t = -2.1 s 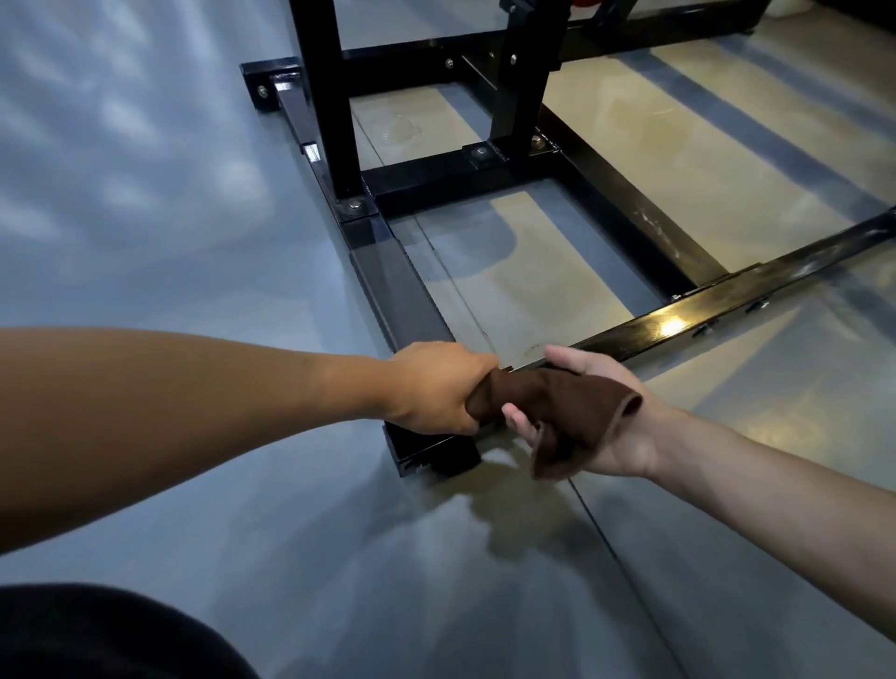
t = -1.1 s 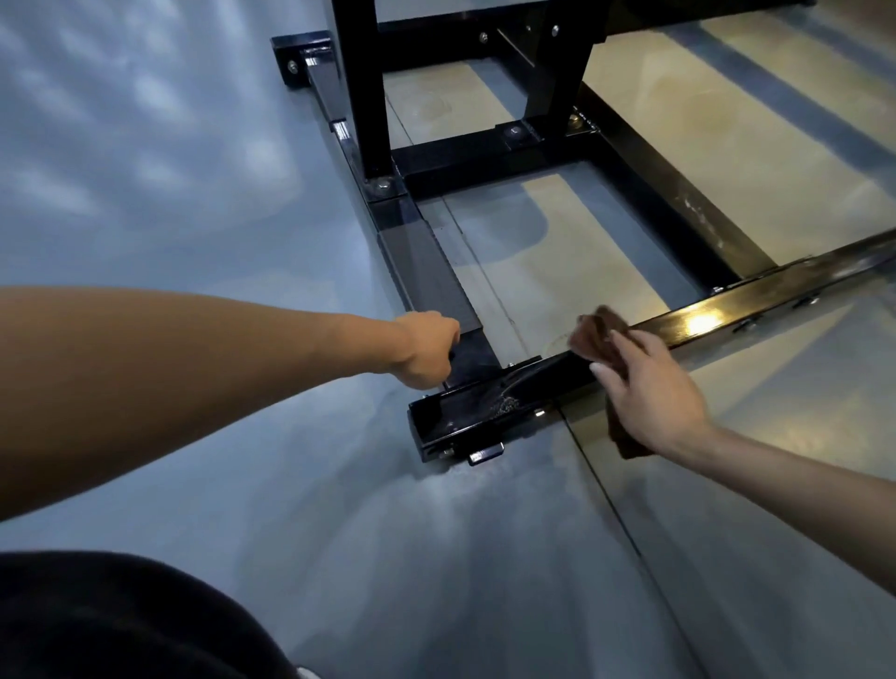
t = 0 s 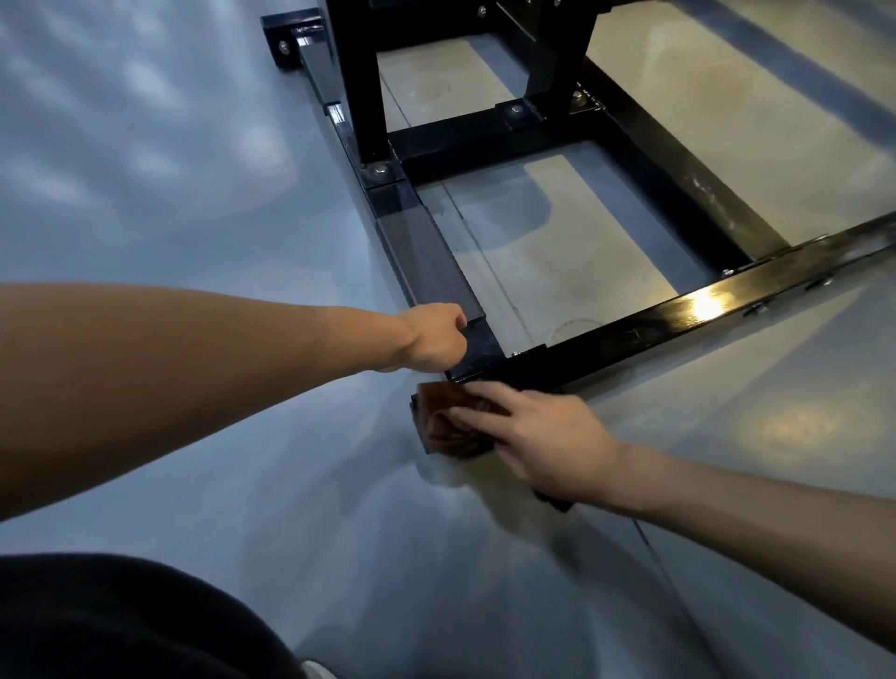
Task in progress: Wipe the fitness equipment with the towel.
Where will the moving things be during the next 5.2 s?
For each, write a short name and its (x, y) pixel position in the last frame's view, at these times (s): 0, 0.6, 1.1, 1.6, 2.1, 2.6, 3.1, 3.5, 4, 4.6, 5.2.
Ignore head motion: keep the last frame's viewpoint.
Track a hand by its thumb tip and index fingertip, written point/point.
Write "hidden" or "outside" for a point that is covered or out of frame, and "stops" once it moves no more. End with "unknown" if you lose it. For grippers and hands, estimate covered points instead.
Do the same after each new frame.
brown towel: (455, 423) (466, 397) (619, 336) (554, 356) (532, 368) (665, 307) (676, 301) (566, 341) (723, 294) (693, 318) (673, 323)
left hand: (441, 342)/(461, 330) (462, 314)/(457, 344) (456, 321)/(450, 352) (490, 341)/(487, 348) (524, 411)/(499, 359) (546, 406)/(515, 357) (559, 399)/(543, 357) (558, 391)/(545, 355) (572, 381)/(546, 347) (628, 383)/(586, 346) (664, 347)/(638, 334)
right hand: (498, 445)/(459, 413) (502, 437)/(468, 392) (637, 345)/(630, 312) (575, 384)/(559, 347) (541, 390)/(525, 354) (669, 314)/(670, 287) (681, 306)/(677, 282) (571, 353)/(559, 318) (736, 301)/(730, 271) (717, 354)/(693, 313) (688, 351)/(667, 313)

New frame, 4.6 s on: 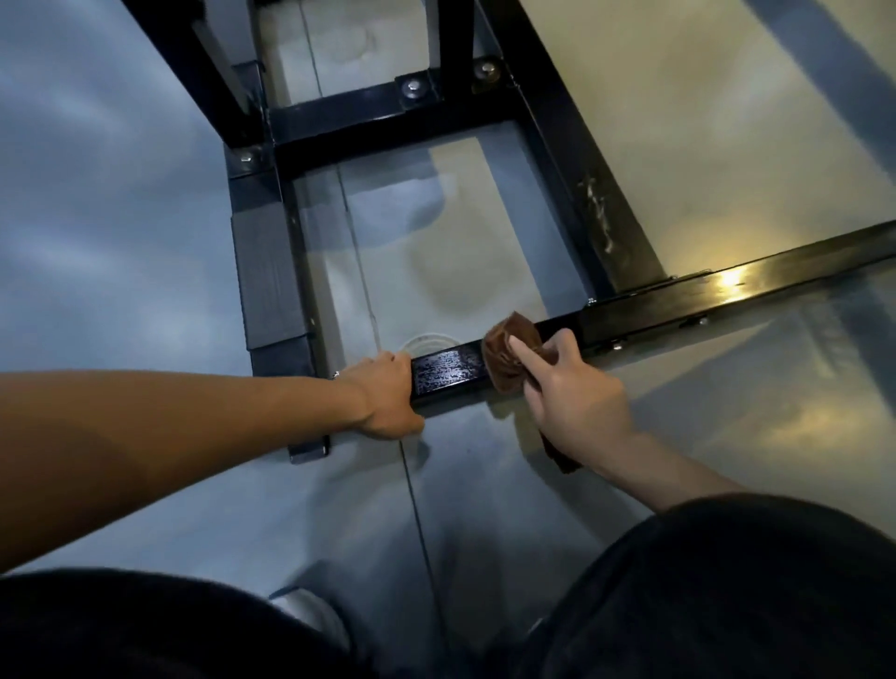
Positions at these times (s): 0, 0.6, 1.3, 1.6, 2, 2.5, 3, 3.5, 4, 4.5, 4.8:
brown towel: (512, 356) (485, 360) (514, 349) (669, 309) (554, 333) (710, 288) (770, 107) (720, 74) (651, 40) (639, 47) (645, 19)
left hand: (420, 418)/(403, 372) (478, 383)/(466, 363) (476, 385)/(457, 355) (472, 387)/(453, 355) (522, 369)/(504, 323) (529, 288)/(514, 291) (662, 100)/(655, 117) outside/(733, 32) outside outside outside
right hand: (525, 397)/(516, 350) (492, 392)/(483, 349) (527, 370)/(517, 329) (679, 321)/(678, 286) (571, 356)/(561, 319) (703, 301)/(709, 279) (770, 77)/(762, 98) (738, 2)/(696, 27) outside/(676, 5) outside/(676, 24) outside

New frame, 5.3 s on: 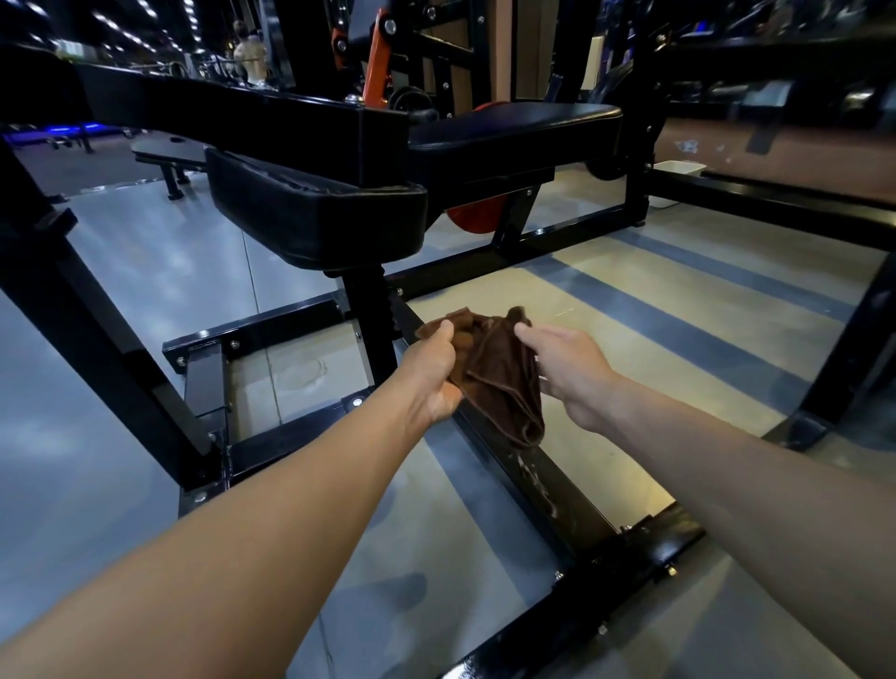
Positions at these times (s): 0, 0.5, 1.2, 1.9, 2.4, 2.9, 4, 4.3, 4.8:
brown towel: (497, 371) (496, 372) (458, 381) (422, 380) (396, 371) (432, 384) (510, 404) (537, 405) (500, 383)
left hand: (451, 326)/(480, 330) (485, 332)/(488, 344) (385, 361)/(410, 353) (368, 380)/(379, 361) (334, 372)/(328, 360) (373, 412)/(367, 425) (473, 308)/(486, 312) (490, 276)/(502, 296) (491, 277)/(509, 287)
right hand: (517, 329)/(501, 345) (547, 323)/(520, 334) (528, 311)/(510, 320) (481, 297)/(465, 305) (438, 281)/(415, 287) (476, 257)/(448, 258) (499, 270)/(500, 299) (490, 294)/(479, 306) (524, 299)/(505, 333)

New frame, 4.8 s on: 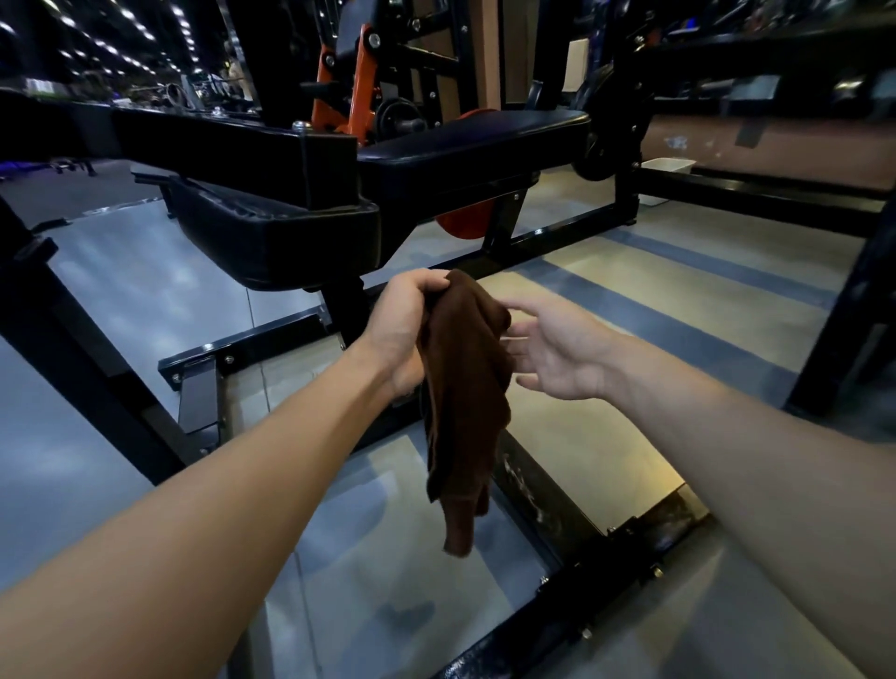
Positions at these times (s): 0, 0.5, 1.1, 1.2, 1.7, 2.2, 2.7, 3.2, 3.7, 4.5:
brown towel: (465, 392) (443, 370) (467, 373) (464, 369) (468, 408) (482, 406) (472, 412) (461, 384) (481, 368) (481, 386)
left hand: (453, 288)/(469, 297) (426, 293)/(448, 297) (413, 295)/(417, 293) (410, 288)/(415, 286) (402, 301)/(411, 306) (453, 348)/(467, 359) (426, 338)/(429, 354) (408, 344)/(417, 329) (433, 355)/(445, 364) (422, 348)/(427, 330)
right hand: (489, 307)/(476, 341) (479, 335)/(469, 304) (499, 280)/(503, 316) (498, 280)/(494, 313) (468, 334)/(442, 359) (498, 344)/(478, 354) (517, 315)/(517, 312) (514, 325)/(497, 307) (518, 312)/(502, 292) (533, 322)/(513, 314)

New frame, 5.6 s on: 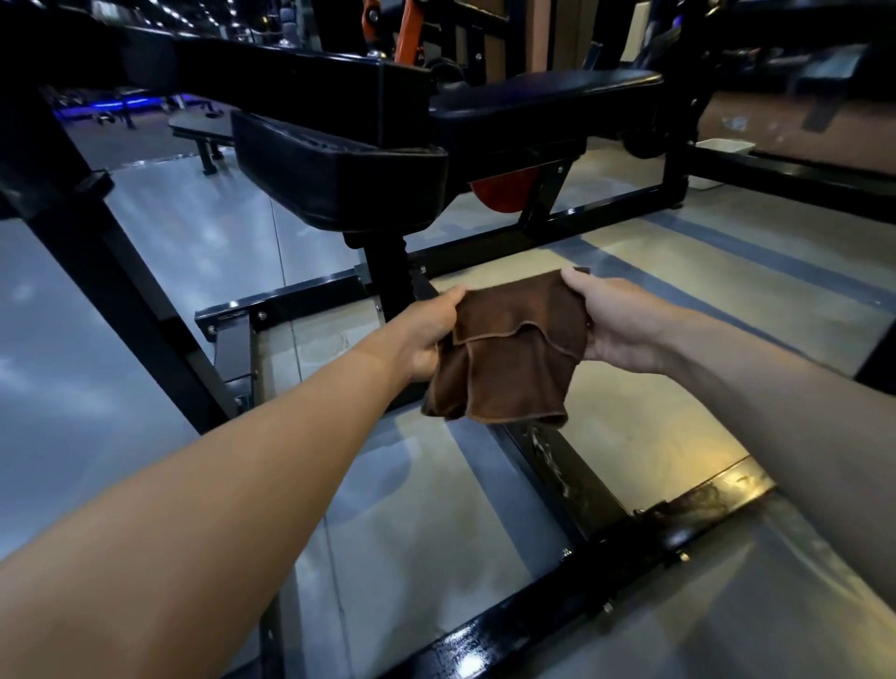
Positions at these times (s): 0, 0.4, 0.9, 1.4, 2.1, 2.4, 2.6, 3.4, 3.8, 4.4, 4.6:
brown towel: (510, 350) (509, 361) (516, 341) (514, 332) (537, 297) (527, 304) (526, 319) (507, 318) (504, 350) (520, 358) (492, 346)
left hand: (471, 287)/(494, 310) (477, 328)/(487, 335) (470, 340)/(491, 333) (466, 325)/(482, 309) (467, 296)/(485, 270) (468, 289)/(490, 285) (461, 303)/(486, 301) (459, 286)/(507, 358) (492, 315)/(517, 322) (497, 312)/(519, 327) (501, 303)/(510, 323)
right hand: (558, 273)/(537, 295) (555, 335)/(543, 328) (558, 304)/(549, 308) (561, 288)/(545, 305) (586, 264)/(574, 234) (568, 267)/(561, 288) (569, 287)/(558, 296) (512, 312)/(511, 300) (525, 294)/(523, 308) (533, 328)/(512, 310) (503, 356)/(494, 329)

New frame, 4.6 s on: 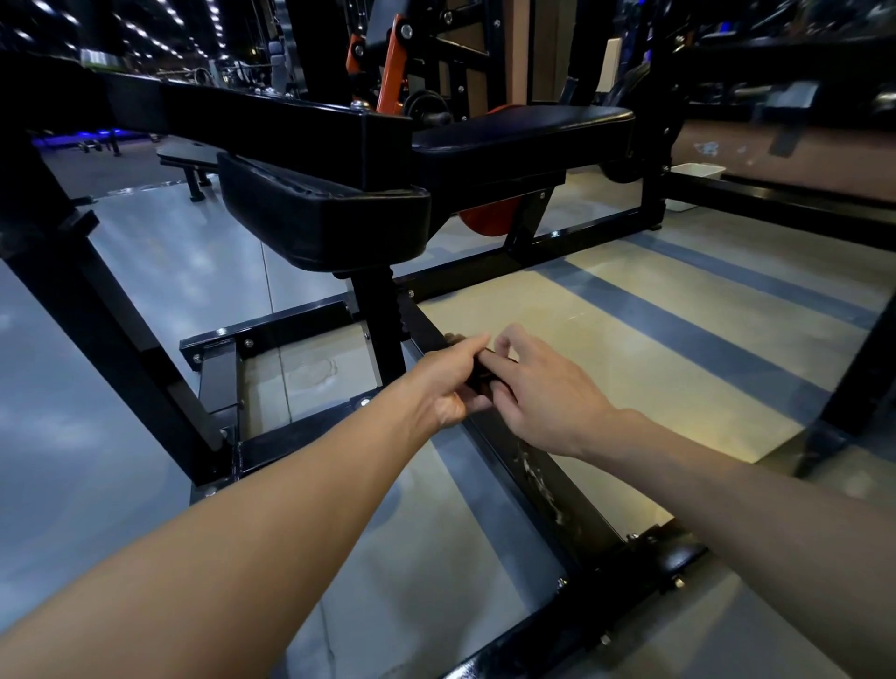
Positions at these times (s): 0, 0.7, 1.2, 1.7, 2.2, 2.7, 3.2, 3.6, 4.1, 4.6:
brown towel: (480, 375) (502, 393) (549, 472) (594, 606) (586, 588) (664, 528) (629, 538) (644, 537) (729, 499) (637, 543)
left hand: (488, 332)/(497, 351) (480, 374)/(491, 375) (545, 503)/(535, 482) (553, 678)/(518, 594) outside/(521, 651) outside/(523, 645) (588, 661)/(536, 561) (600, 647)/(561, 518) (639, 592)/(581, 500) (666, 638)/(600, 531)
right hand: (491, 385)/(481, 358) (503, 427)/(511, 332) (558, 491)/(541, 461) (619, 625)/(595, 567) (588, 634)/(580, 581) (658, 544)/(648, 515) (622, 558)/(609, 533) (633, 545)/(625, 519) (731, 520)/(714, 488) (671, 576)/(639, 545)

